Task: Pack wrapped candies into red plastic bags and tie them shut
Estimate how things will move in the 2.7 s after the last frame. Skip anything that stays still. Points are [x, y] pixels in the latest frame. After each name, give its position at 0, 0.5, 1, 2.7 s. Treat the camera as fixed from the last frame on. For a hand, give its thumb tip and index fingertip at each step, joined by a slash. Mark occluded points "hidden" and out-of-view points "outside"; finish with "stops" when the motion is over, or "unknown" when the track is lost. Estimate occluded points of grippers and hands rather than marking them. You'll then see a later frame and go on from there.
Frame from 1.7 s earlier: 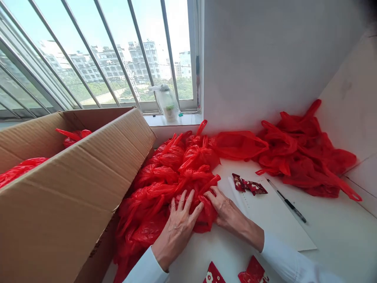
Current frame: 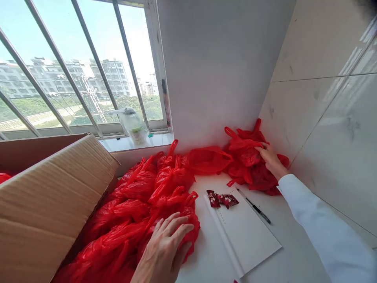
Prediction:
knotted red plastic bag of candy: [178, 224] [180, 234] stops
red plastic bag with loose handles: [247, 153] [236, 251] outside outside
left hand: [187, 239]/[195, 230] [184, 233]/[191, 231] [189, 265]/[200, 248] outside
right hand: [250, 143]/[251, 140] [242, 215]/[242, 216] [218, 281]/[203, 253] [214, 205]/[211, 194]

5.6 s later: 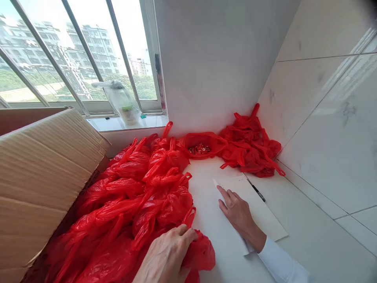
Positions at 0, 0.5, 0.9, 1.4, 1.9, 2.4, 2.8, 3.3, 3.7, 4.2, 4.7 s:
red plastic bag with loose handles: [196, 253] [195, 261] [193, 255] [191, 247] [193, 240] [196, 254] [195, 253] [193, 265] [193, 236] [194, 233] [202, 218]
white notebook: [250, 212] [257, 214] [254, 216] [260, 213] [245, 216] stops
black pen: [256, 189] [266, 186] [270, 192] [276, 203] stops
right hand: [223, 200]/[218, 187] [268, 187]/[266, 186] [246, 201]/[243, 185] [239, 207]/[232, 190] [219, 231]/[217, 235] [203, 231]/[211, 239] [226, 215]/[237, 224] [192, 243]/[195, 244] [213, 199]/[219, 209] [206, 193]/[209, 199] [239, 172]/[241, 164]

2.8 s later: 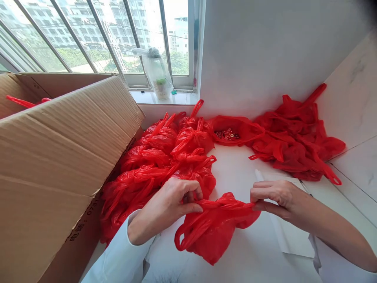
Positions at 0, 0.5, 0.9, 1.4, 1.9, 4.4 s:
red plastic bag with loose handles: [215, 226] [211, 234] [215, 211] [218, 209] [232, 199] [235, 226]
left hand: [203, 209]/[199, 209] [205, 218]/[209, 220] [188, 198]/[186, 202] [204, 203]/[192, 206] [188, 221]/[178, 226] [181, 218]/[212, 204]
right hand: [252, 203]/[263, 214] [212, 216]/[214, 218] [240, 183]/[245, 195] [236, 175]/[237, 182] [285, 161]/[290, 153] [303, 246]/[266, 223]

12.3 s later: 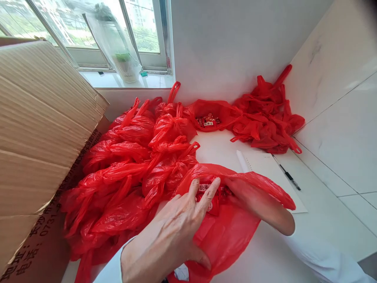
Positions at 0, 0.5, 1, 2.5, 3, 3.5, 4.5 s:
red plastic bag with loose handles: [224, 220] [225, 215] [233, 211] [218, 220] [224, 219] [229, 211] [221, 187]
left hand: [205, 260]/[213, 185] [205, 267]/[212, 176] [198, 275]/[210, 180] [201, 260]/[206, 191] [196, 254]/[204, 189] [197, 223]/[210, 178] [190, 199]/[201, 187]

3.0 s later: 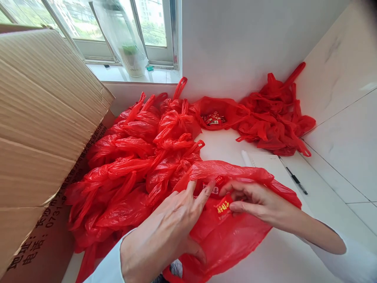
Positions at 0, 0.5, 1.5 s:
red plastic bag with loose handles: [230, 220] [235, 212] [228, 187]
left hand: [200, 254]/[208, 188] [202, 223]/[217, 178] [194, 198]/[207, 186]

